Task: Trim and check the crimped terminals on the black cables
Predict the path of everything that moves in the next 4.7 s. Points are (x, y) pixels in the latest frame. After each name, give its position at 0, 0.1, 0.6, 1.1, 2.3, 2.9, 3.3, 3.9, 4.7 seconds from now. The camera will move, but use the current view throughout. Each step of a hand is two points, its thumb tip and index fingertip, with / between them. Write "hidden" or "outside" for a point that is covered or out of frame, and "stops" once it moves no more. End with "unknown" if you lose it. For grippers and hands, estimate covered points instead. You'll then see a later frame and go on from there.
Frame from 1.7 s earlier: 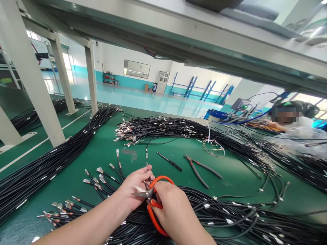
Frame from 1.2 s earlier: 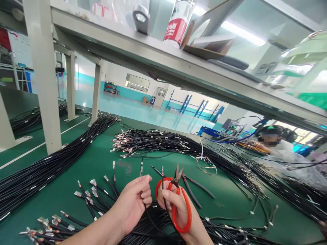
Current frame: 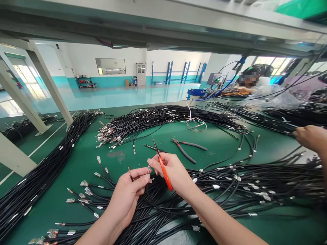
left hand: (151, 175)/(151, 170) (152, 174)/(151, 170) (152, 174)/(151, 170) (150, 173)/(148, 170) (150, 173)/(149, 170) (152, 176)/(151, 173) (150, 175)/(150, 170) (150, 171)/(153, 179) (152, 172)/(156, 178)

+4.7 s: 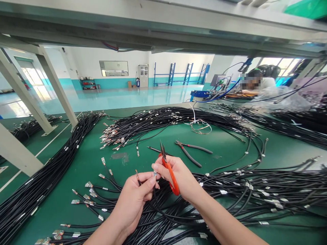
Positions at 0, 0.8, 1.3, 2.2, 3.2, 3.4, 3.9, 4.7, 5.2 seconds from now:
black cable with crimped terminals: (154, 189) (151, 189) (151, 189) (152, 190) (147, 189) (147, 188) (147, 188) (151, 188) (151, 186)
left hand: (158, 176)/(161, 182) (156, 176)/(156, 175) (156, 176)/(155, 176) (157, 178)/(156, 178) (164, 187)/(164, 190) (164, 187)/(165, 192) (165, 188)/(164, 189) (155, 175)/(154, 176) (155, 174)/(154, 177)
right hand: (151, 165)/(157, 170) (155, 167)/(159, 173) (157, 168)/(161, 175) (152, 166)/(159, 172) (151, 172)/(154, 176) (153, 171)/(154, 175) (152, 170)/(155, 173) (151, 166)/(152, 166) (154, 163)/(155, 168)

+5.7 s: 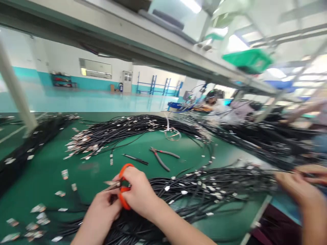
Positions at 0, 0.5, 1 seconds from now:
orange-handled scissors: (123, 186) (125, 183) (134, 178)
black cable with crimped terminals: (113, 196) (119, 190) (125, 194)
left hand: (128, 200)/(127, 201) (127, 192)/(124, 187) (122, 180)/(131, 185)
right hand: (119, 190)/(114, 185) (118, 181)/(119, 182) (120, 170)/(121, 174)

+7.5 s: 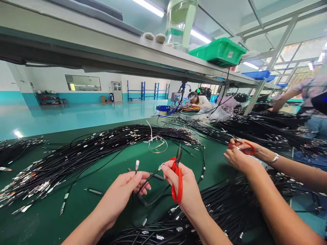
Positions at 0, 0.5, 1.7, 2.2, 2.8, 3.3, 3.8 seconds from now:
orange-handled scissors: (177, 177) (168, 185) (167, 186) (167, 188) (169, 190) (169, 182) (173, 189)
black cable with crimped terminals: (144, 186) (138, 188) (139, 185) (144, 187) (141, 188) (137, 186) (138, 190)
left hand: (144, 172)/(152, 179) (148, 178)/(149, 185) (150, 181)/(150, 181) unknown
right hand: (161, 164)/(163, 171) (153, 169)/(156, 182) (153, 172)/(157, 181) (155, 177)/(162, 184) (152, 177)/(156, 185) (155, 169)/(157, 180) (154, 175)/(160, 184)

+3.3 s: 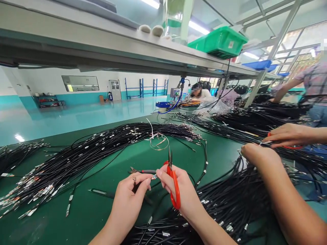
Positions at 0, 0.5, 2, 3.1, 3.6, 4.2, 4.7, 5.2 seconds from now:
orange-handled scissors: (173, 180) (177, 187) (147, 194) (148, 196) (148, 194) stops
black cable with crimped terminals: (140, 185) (142, 191) (140, 189) (137, 193) (139, 193) stops
left hand: (151, 178)/(156, 178) (158, 189)/(161, 195) (143, 170)/(142, 168) (142, 171)/(143, 176) (142, 171)/(142, 176) (141, 171)/(142, 172) stops
right hand: (158, 168)/(160, 178) (157, 174)/(163, 183) (145, 186)/(145, 195) (147, 188)/(148, 195) (146, 186)/(147, 194) (148, 188)/(147, 194) (147, 187)/(147, 194) (147, 186)/(147, 197)

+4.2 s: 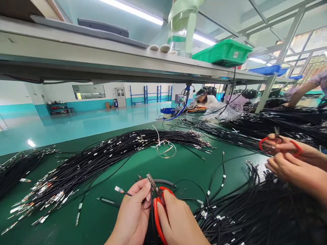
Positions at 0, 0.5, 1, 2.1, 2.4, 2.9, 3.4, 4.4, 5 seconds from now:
orange-handled scissors: (158, 206) (157, 205) (158, 204) (159, 208) (158, 209) (180, 196) (190, 191) (183, 199) (187, 192)
black cable with crimped terminals: (152, 203) (152, 202) (152, 203) (153, 200) (153, 201) (165, 214) (168, 211) (160, 220) (161, 212)
left hand: (152, 181)/(152, 182) (152, 181)/(152, 182) (151, 182)/(151, 183) (152, 183)/(152, 184) (153, 183)/(152, 184) (167, 191)/(170, 203) (174, 198)/(176, 208) (170, 198)/(166, 207) (165, 191)/(169, 186)
right hand: (159, 199)/(158, 206) (157, 199)/(158, 206) (157, 198)/(158, 209) (155, 201)/(156, 206) (154, 200)/(154, 207) (163, 185)/(161, 188) (171, 183)/(172, 191) (166, 189)/(165, 178) (169, 178)/(174, 190)

